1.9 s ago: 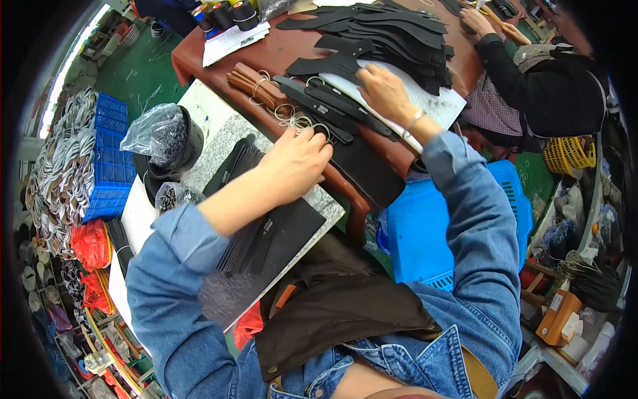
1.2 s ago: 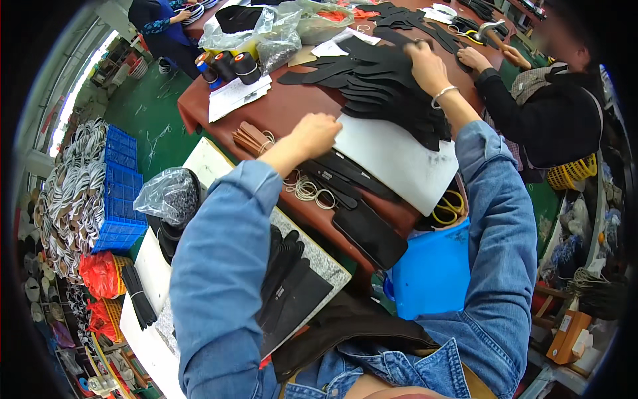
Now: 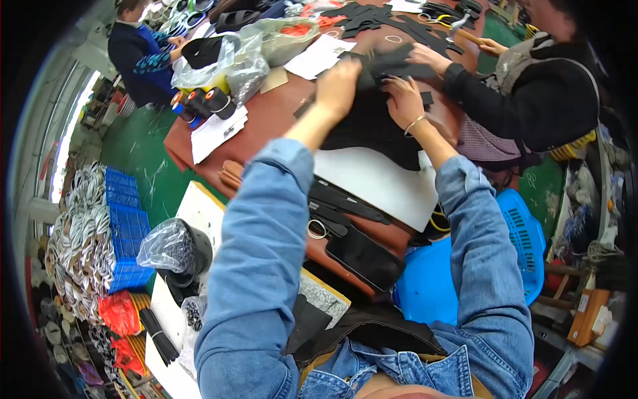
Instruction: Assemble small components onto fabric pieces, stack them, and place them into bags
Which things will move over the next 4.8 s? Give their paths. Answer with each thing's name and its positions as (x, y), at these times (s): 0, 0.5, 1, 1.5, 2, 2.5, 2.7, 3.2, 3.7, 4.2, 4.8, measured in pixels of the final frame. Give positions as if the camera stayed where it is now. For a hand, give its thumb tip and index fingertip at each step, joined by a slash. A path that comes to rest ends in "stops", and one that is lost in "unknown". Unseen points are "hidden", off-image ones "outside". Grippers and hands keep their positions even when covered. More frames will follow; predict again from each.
stack of black curved leather pieces: (369, 112) (377, 112) (362, 115) (365, 107) (312, 73) (158, 372) (160, 381) (202, 364) (202, 378) (197, 374) (210, 373)
left hand: (348, 71)/(355, 61) (350, 110)/(364, 83) (380, 83)/(364, 77) (391, 109)/(358, 84) (344, 140)/(256, 94) (168, 379)/(132, 377) (169, 375)/(159, 357) (197, 387)/(198, 380) (241, 371)/(216, 369) (231, 383)/(215, 376) (193, 368)/(187, 373)
right hand: (392, 99)/(388, 89) (421, 102)/(416, 113) (405, 94)/(396, 98) (400, 86)/(387, 85) (362, 67)/(341, 64) (128, 338)/(123, 341) (141, 388)/(132, 370) (195, 374)/(182, 360) (197, 359)/(191, 351) (252, 350)/(238, 344) (273, 309)/(264, 302)

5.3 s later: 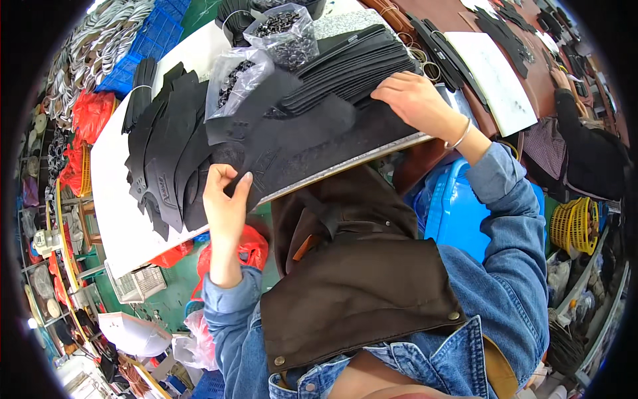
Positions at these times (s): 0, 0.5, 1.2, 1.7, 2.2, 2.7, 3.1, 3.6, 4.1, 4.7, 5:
black curved leather piece with holes: (284, 135) (283, 150) (266, 157) (253, 170) (243, 191) (244, 195) (269, 181) (249, 184) (249, 201) (247, 204) (244, 206)
narrow black leather strap: hidden (358, 52) (295, 155) (280, 172) (258, 149) (254, 200) (294, 151) (271, 173) (257, 204) stops
left hand: (244, 178)/(231, 175) (253, 219)/(255, 197) (257, 214)/(258, 200) (243, 203)/(240, 186) (249, 202)/(243, 181) (261, 205)/(245, 177) (270, 220)/(262, 198) (259, 207)/(236, 204) (264, 208)/(236, 208) (259, 210)/(235, 208) (253, 211)/(234, 207)
right hand: (391, 104)/(380, 96) (418, 60)/(401, 50) (284, 29)/(279, 23) (264, 129)/(258, 124) (266, 183)/(262, 174) (255, 197)/(242, 185) (232, 96)/(234, 90) (230, 123)/(222, 123) (237, 192)/(247, 187) (236, 201)/(246, 189) (255, 225)/(240, 198)

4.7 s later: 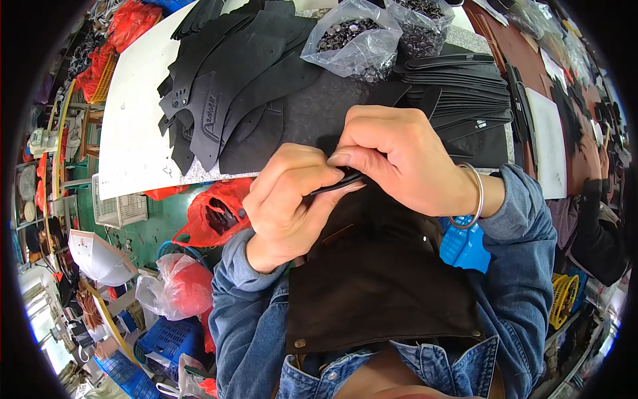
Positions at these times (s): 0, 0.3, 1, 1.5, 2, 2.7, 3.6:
black curved leather piece with holes: (344, 172) (341, 173) (333, 182) (334, 169) (333, 153) (340, 177) (325, 179)
narrow black leather strap: (354, 179) (356, 178) (352, 195) (349, 204) (354, 202) (395, 165) hidden
left hand: (346, 182)/(333, 171) (341, 181)/(331, 169) (328, 175)/(324, 138) (334, 169)/(328, 158) (334, 156)/(325, 146) (354, 186)/(333, 179) (337, 179)/(322, 169)
right hand: (336, 163)/(350, 154) (346, 199)/(349, 163) (381, 173)/(384, 157) (408, 5)/(401, 2) (394, 75)/(401, 66) (380, 170)/(401, 158) (347, 28)/(339, 25)

